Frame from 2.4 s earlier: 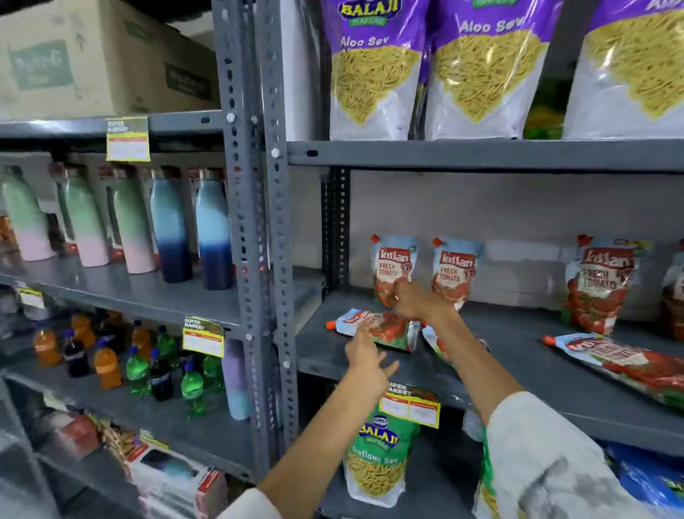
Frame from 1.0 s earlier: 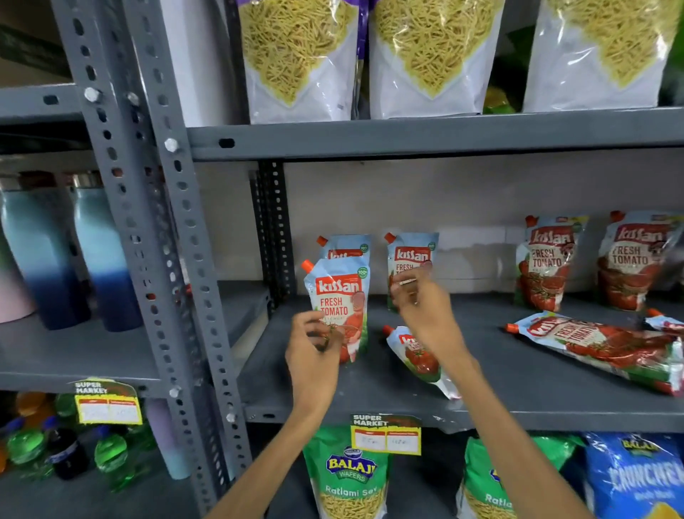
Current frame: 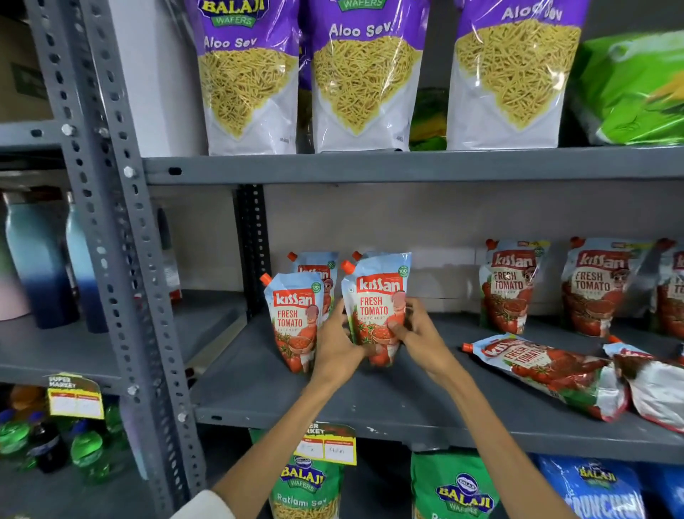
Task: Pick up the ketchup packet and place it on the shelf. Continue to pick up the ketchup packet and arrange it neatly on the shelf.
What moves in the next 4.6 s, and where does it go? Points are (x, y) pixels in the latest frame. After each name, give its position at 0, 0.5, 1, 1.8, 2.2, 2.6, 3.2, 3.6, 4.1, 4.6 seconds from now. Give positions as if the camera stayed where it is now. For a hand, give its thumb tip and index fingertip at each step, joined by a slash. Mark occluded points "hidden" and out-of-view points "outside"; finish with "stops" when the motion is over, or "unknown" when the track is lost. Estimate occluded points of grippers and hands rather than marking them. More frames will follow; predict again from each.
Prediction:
large Kissan ketchup pouch: (550, 371) (550, 371) (550, 371) (541, 315) (524, 318) stops
large Kissan ketchup pouch: (652, 385) (652, 385) (652, 385) (652, 385) (652, 385) (652, 385) (660, 389) (667, 327) (642, 320) (645, 320)
left hand: (387, 349)/(366, 302) (386, 363)/(356, 320) (529, 364)/(508, 371) (536, 322)/(519, 301) (523, 324)/(501, 301) (589, 329)/(577, 319) outside/(642, 370) outside/(646, 309) (659, 346)/(619, 306) outside
right hand: (388, 321)/(392, 307) (397, 339)/(405, 328) (551, 335)/(572, 341) (562, 316)/(561, 288) (543, 324)/(545, 302) (656, 317)/(668, 338) (679, 370)/outside (682, 330)/outside (657, 331)/(652, 306) outside

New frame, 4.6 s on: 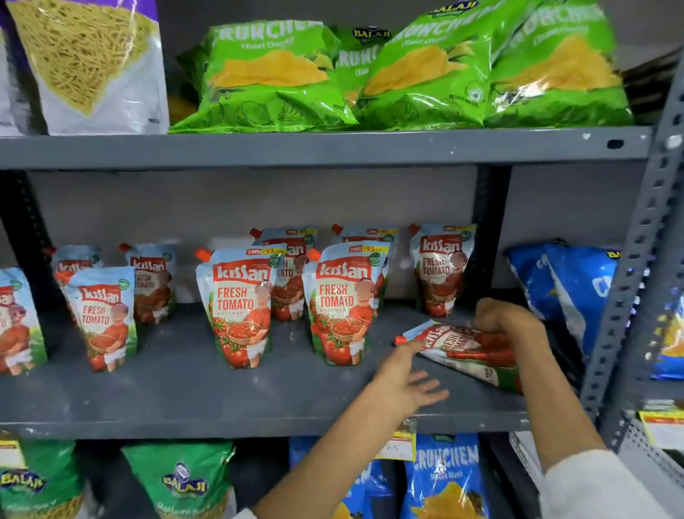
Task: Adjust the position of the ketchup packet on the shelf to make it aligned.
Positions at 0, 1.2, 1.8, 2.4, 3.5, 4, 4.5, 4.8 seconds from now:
large Kissan ketchup pouch: (343, 303) (343, 303) (343, 303) (343, 303) (345, 301) (368, 301) stops
large Kissan ketchup pouch: (470, 352) (450, 306) (461, 305) (470, 302) stops
left hand: (432, 342)/(421, 355) (445, 322)/(418, 294) (464, 350)/(440, 317) (475, 347)/(449, 320) (343, 340)/(332, 313) (366, 334)/(355, 313) (368, 337)/(356, 316) (366, 342)/(337, 309)
right hand: (470, 327)/(481, 326) (458, 317)/(466, 309) (456, 340)/(466, 311) (468, 335)/(478, 313) (341, 338)/(355, 304) (369, 335)/(383, 309) (369, 338)/(383, 311) (373, 333)/(408, 299)

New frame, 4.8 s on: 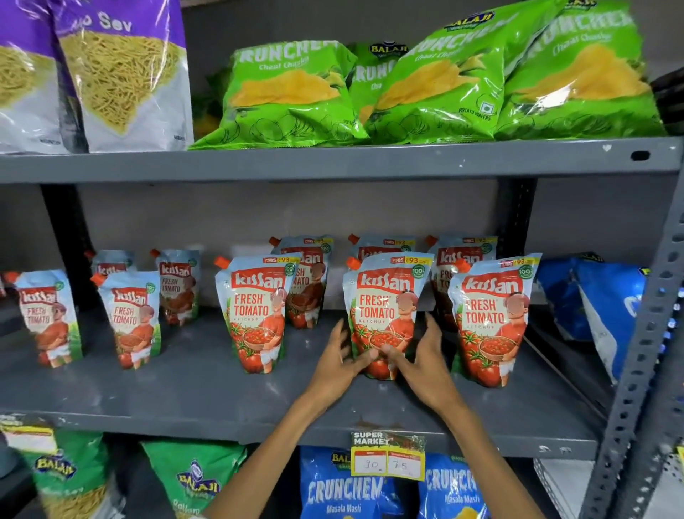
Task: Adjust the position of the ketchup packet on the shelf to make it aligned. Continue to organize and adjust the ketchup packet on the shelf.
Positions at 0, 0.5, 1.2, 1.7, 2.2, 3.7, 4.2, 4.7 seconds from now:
small Kissan ketchup pouch: (133, 318) (133, 318) (133, 318) (133, 318) (133, 318) (141, 316) (138, 316) (118, 316)
large Kissan ketchup pouch: (255, 312) (255, 312) (270, 317) (285, 314) (288, 313) (278, 316) stops
left hand: (377, 354)/(350, 319) (240, 334)/(233, 330) (257, 358)/(255, 328) (273, 354)/(269, 327) (273, 353)/(271, 326) (131, 348)/(130, 326) (127, 349)/(130, 326) (27, 341)/outside
right hand: (383, 346)/(422, 312) (274, 330)/(296, 304) (255, 356)/(283, 327) (270, 353)/(296, 326) (274, 352)/(297, 326) (139, 346)/(150, 333) (134, 348)/(159, 328) (56, 349)/(70, 326)

